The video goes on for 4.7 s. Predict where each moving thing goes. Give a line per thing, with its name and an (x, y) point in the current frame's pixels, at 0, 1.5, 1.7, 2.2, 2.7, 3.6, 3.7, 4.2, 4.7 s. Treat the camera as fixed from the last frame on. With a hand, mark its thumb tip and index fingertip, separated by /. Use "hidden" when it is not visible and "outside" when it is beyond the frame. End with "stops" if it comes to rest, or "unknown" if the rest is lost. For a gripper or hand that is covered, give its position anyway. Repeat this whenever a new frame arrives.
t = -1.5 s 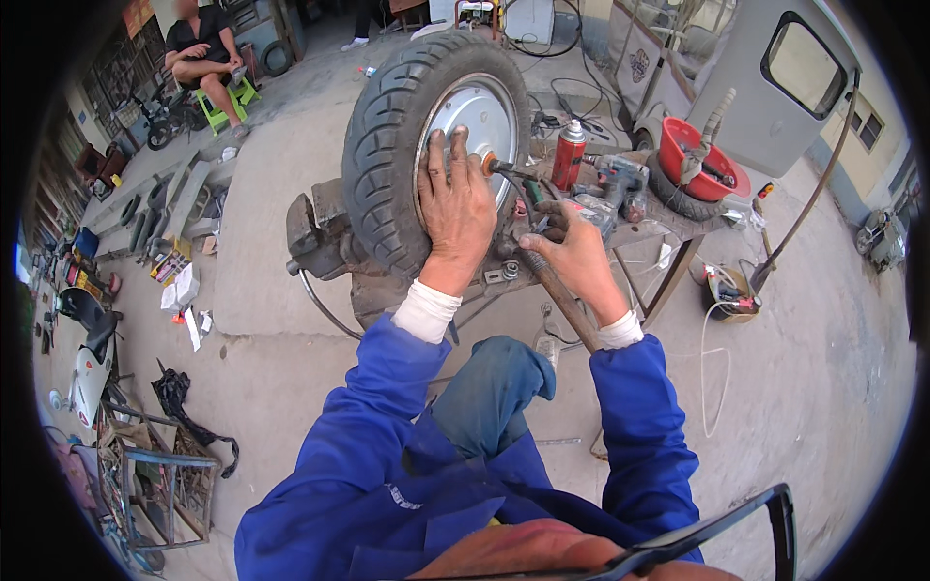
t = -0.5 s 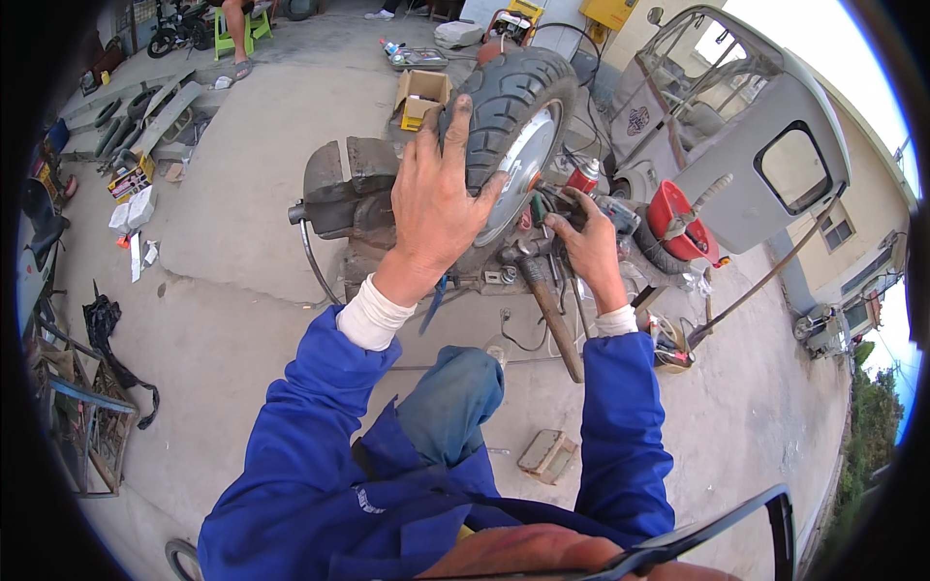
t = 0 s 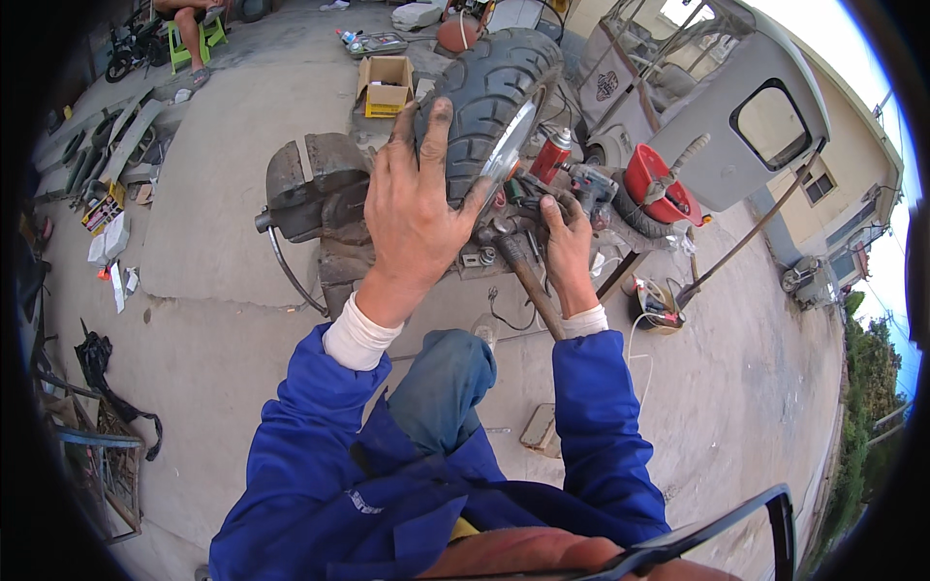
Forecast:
scooter wheel with black tire and silver hub motor: (487, 134) (518, 162) (511, 160) (486, 128) (472, 128) (471, 135) (471, 135) (468, 132) (480, 133)
left hand: (481, 181)/(449, 96) (524, 215)/(518, 145) (519, 214)/(502, 133) (487, 179)/(445, 103) (477, 177)/(434, 97) stops
right hand: (541, 199)/(543, 190) (562, 217)/(563, 208) (555, 207)/(560, 203) (530, 185)/(538, 180) (526, 192)/(543, 180) (523, 196)/(550, 179) (524, 194)/(553, 174) (527, 190)/(551, 178) (542, 178)/(544, 171)

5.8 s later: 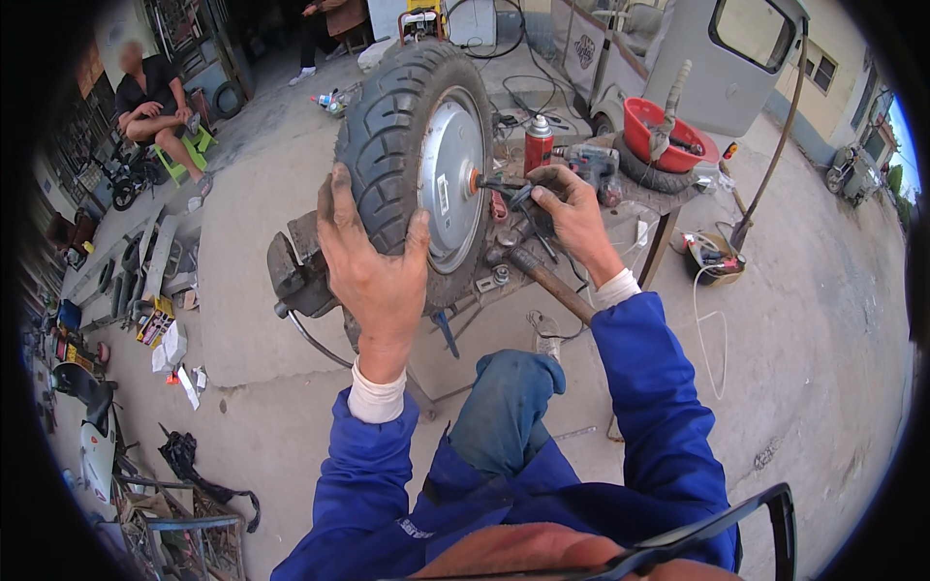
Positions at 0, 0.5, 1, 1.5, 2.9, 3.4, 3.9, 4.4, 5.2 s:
scooter wheel with black tire and silver hub motor: (418, 171) (415, 170) (419, 171) (420, 170) (492, 159) (431, 166) (426, 166) (429, 168) (476, 151)
left hand: (422, 214)/(340, 168) (421, 215)/(340, 165) (425, 214)/(343, 163) (430, 211)/(344, 166) (495, 221)/(431, 156) (446, 215)/(370, 161) (444, 219)/(366, 163) (442, 218)/(362, 166) (488, 222)/(425, 162)
right hand: (532, 190)/(524, 178) (535, 194)/(531, 186) (539, 197)/(539, 182) (540, 194)/(543, 187) (564, 192)/(562, 185) (535, 190)/(536, 175) (524, 198)/(532, 175) (525, 199)/(532, 173) (557, 197)/(547, 175)

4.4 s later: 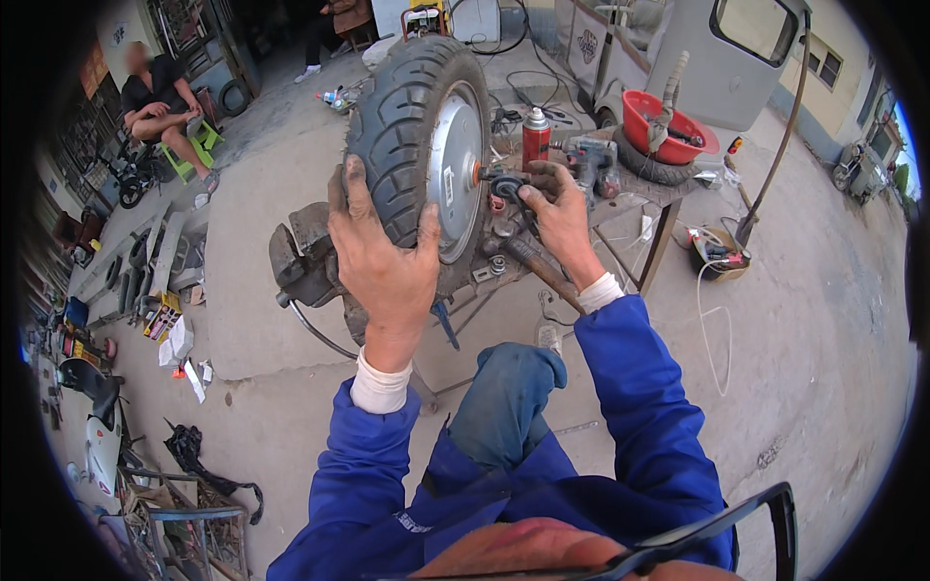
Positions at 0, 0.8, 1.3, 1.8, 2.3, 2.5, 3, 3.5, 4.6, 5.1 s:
scooter wheel with black tire and silver hub motor: (421, 160) (468, 142) (471, 156) (444, 166) (466, 178) (470, 177) (479, 178) stops
silver drum brake plate with rod: (379, 169) (379, 169) (379, 169) (379, 169) (401, 155) (415, 156) (432, 154) (430, 154) stops
left hand: (432, 207)/(352, 157) (477, 210)/(410, 151) (488, 206)/(426, 143) (503, 209)/(442, 145) (419, 190)/(386, 117) (427, 216)/(416, 120) (433, 204)/(441, 118) (430, 203)/(436, 121) (418, 183)/(414, 142) (436, 204)/(438, 116)
right hand: (520, 190)/(527, 165) (551, 188)/(542, 166) (560, 186)/(554, 168) (489, 77)/(519, 45) (465, 118)/(517, 46) (467, 127)/(513, 50) (489, 132)/(528, 55) (494, 135)/(532, 55) (490, 141)/(527, 58) (487, 143)/(522, 59)

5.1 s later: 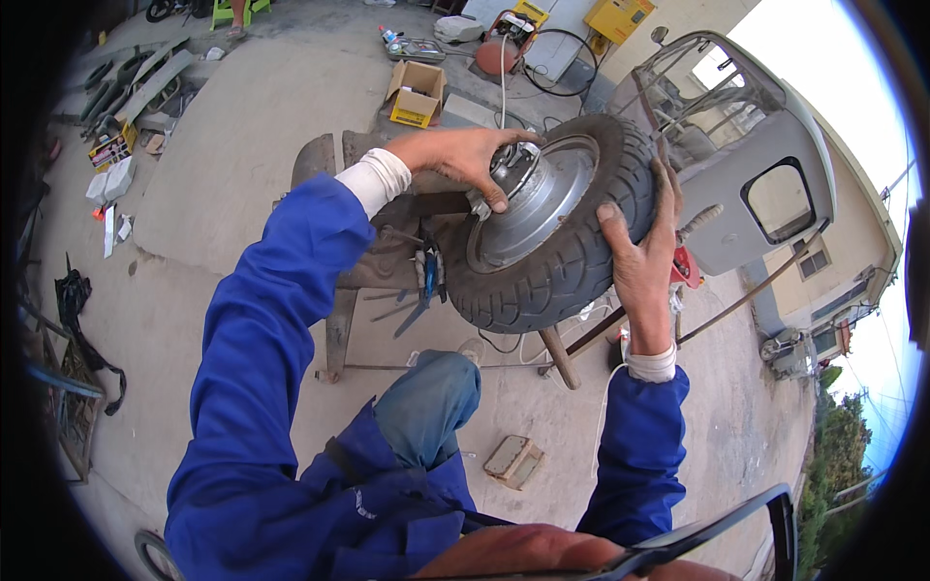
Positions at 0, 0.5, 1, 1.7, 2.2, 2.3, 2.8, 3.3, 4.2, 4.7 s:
scooter wheel with black tire and silver hub motor: (549, 221) (553, 221) (554, 220) (549, 217) (549, 218) (549, 219) (549, 219) (544, 217) (539, 245) (502, 235)
silver drum brake plate with rod: (507, 171) (510, 174) (507, 175) (509, 170) (501, 168) (501, 169) (499, 164) (477, 160) (478, 155) (453, 153)
left hand: (497, 214)/(534, 139) (499, 213)/(535, 147) (495, 209)/(530, 138) (511, 197)/(526, 130) (481, 156)/(491, 146) (480, 157)/(487, 150) (479, 152)/(482, 143) (455, 143)/(460, 134) (460, 136)/(465, 126) (450, 141)/(451, 128)
right hand: (599, 207)/(653, 163) (597, 208)/(653, 161) (599, 208)/(654, 163) (611, 203)/(659, 162) (605, 196)/(653, 154) (605, 196)/(652, 154) (589, 195)/(652, 150) (569, 170)/(639, 132) (606, 164)/(629, 143) (572, 161)/(632, 126)

